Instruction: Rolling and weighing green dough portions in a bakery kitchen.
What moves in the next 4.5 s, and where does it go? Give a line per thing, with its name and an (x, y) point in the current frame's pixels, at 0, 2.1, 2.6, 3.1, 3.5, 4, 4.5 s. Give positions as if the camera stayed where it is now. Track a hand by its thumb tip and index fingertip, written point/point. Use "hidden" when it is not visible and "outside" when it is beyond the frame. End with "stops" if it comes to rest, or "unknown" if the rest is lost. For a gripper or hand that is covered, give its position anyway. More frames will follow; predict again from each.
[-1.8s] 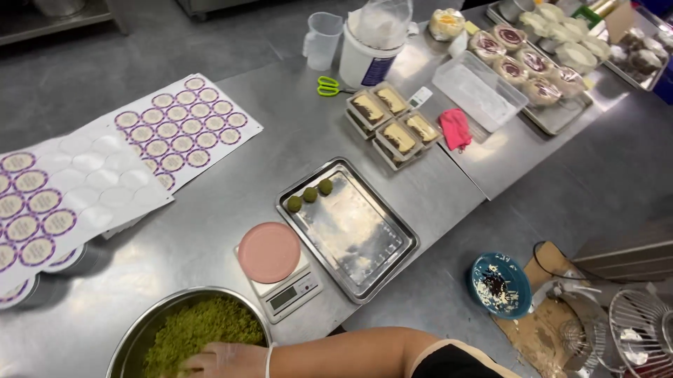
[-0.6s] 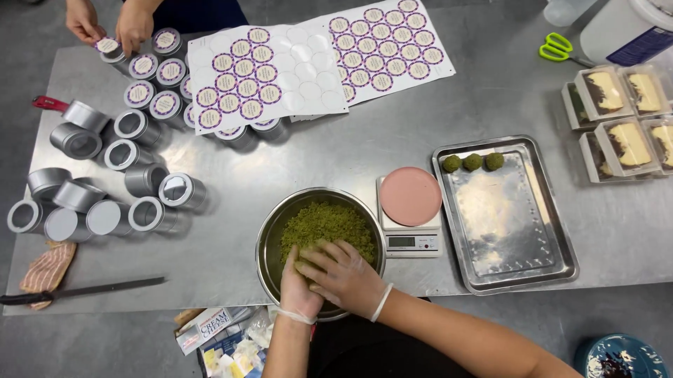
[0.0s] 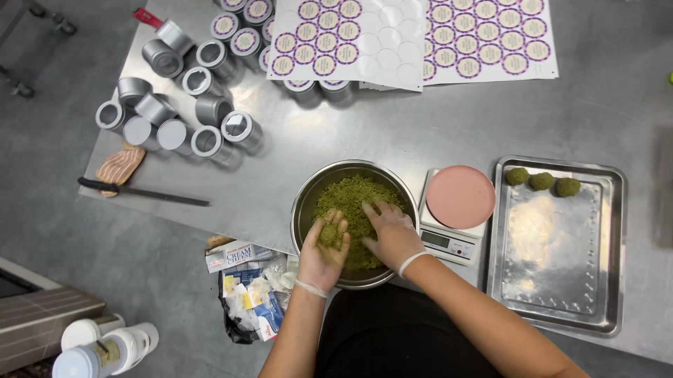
green dough ball: (330, 235) (340, 216) (345, 222) (330, 220) (338, 218) (345, 227) (346, 226)
right hand: (362, 238)/(363, 201) (342, 237)/(330, 220) (349, 233)/(333, 221) (344, 236)/(337, 230) (344, 233)/(339, 227) (350, 243)/(340, 219) (357, 243)/(354, 217)

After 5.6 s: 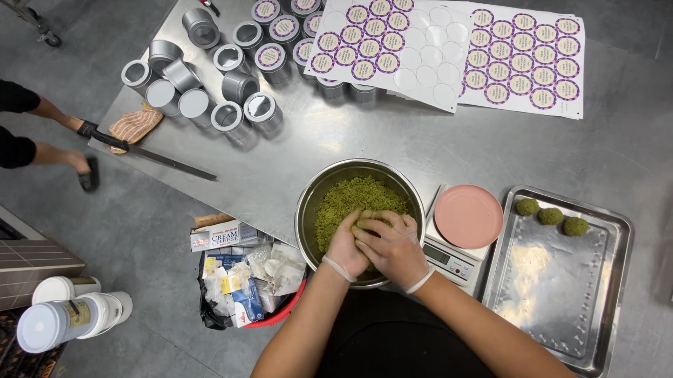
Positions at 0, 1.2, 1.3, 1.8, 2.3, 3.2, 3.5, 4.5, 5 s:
green dough ball: (365, 228) (362, 232) (360, 231) (365, 236) (362, 238) (354, 227) (358, 221) (471, 213) (472, 211)
left hand: (356, 211)/(367, 215) (349, 207)/(364, 209) (347, 208)/(360, 208) (351, 210)/(374, 209) (354, 210)/(376, 213) (342, 206)/(361, 201) (332, 202)/(361, 196) (380, 225)/(336, 189) (376, 224)/(335, 187)
right hand: (360, 245)/(355, 231) (368, 247)/(365, 233) (367, 248)/(365, 230) (366, 250)/(369, 220) (360, 256)/(355, 227) (352, 245)/(347, 218) (354, 238)/(361, 199) (462, 225)/(474, 189) (492, 234)/(504, 211)

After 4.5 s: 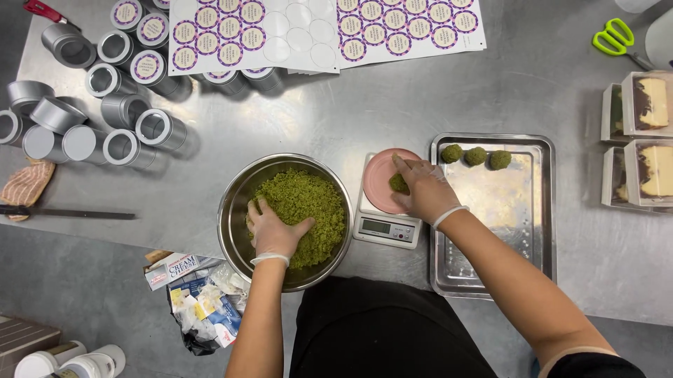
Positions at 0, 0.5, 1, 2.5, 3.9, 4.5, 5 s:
green dough ball: (400, 183) (398, 182) (398, 182) (312, 232) (298, 238) (291, 236) (290, 240)
left hand: (314, 222)/(260, 198) (310, 223)/(258, 197) (302, 222)/(261, 197) (261, 233)/(269, 213) (300, 238)/(287, 215) (267, 229)/(285, 211) (274, 223)/(299, 207)
right hand: (395, 196)/(397, 157) (421, 200)/(427, 173) (419, 199)/(424, 178) (315, 247)/(309, 212) (309, 225)/(296, 231) (296, 231)/(282, 216) (289, 258)/(279, 224)

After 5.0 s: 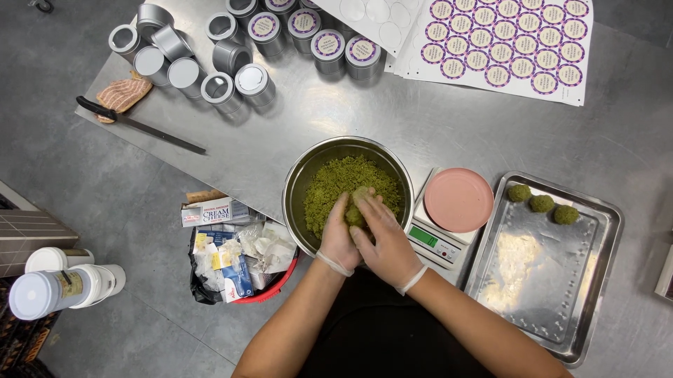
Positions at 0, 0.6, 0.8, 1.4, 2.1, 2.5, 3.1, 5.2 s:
left hand: (342, 195)/(368, 189) (335, 192)/(357, 193) (338, 191)/(357, 193) (336, 192)/(354, 193) (345, 193)/(367, 193) (351, 196)/(372, 199) (347, 193)/(363, 197) (389, 215)/(401, 218)
right hand: (356, 228)/(356, 194) (362, 222)/(362, 204) (358, 224)/(357, 211) (361, 225)/(359, 210) (356, 237)/(353, 211) (356, 238)/(354, 212) (365, 225)/(363, 212) unknown

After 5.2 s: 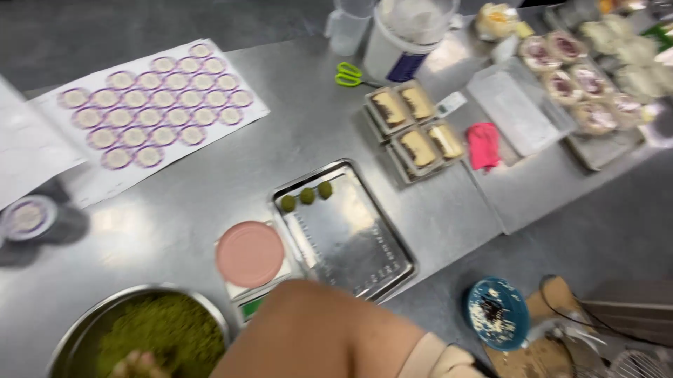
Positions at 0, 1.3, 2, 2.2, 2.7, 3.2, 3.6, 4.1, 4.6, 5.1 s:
green dough ball: hidden outside outside outside outside (251, 288) (267, 267) (263, 264) (263, 264) (268, 260)
left hand: (217, 321)/(230, 312) outside/(160, 354) outside/(137, 363) outside/(136, 362) outside/(127, 366) (160, 364)/(117, 348) (195, 361)/(127, 331) (189, 357)/(122, 331) (185, 350)/(132, 330) (167, 351)/(144, 336)

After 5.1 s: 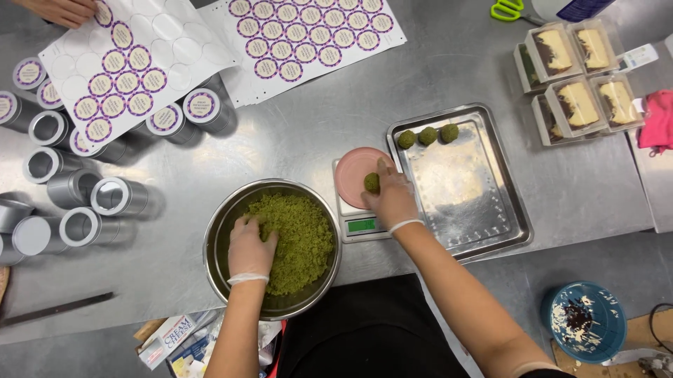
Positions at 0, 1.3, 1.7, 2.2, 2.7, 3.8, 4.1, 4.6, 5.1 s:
green dough ball: (373, 183) (468, 122) stops
handful of crumbly green dough: hidden hidden hidden hidden hidden hidden (275, 252) (259, 255) (261, 259)
left hand: (277, 236)/(261, 218) (291, 275)/(235, 250) (292, 276)/(234, 248) (291, 274)/(237, 246) (292, 268)/(239, 243) (279, 267)/(259, 244) (275, 262)/(265, 238) (250, 255)/(255, 246) (244, 238)/(258, 239)
right hand: (364, 194)/(381, 159) (446, 143)/(454, 113) (451, 136)/(462, 106) (439, 135)/(450, 104) (415, 140)/(419, 113) (300, 276)/(274, 212) (284, 253)/(271, 228) (271, 258)/(260, 243) (276, 261)/(280, 260)

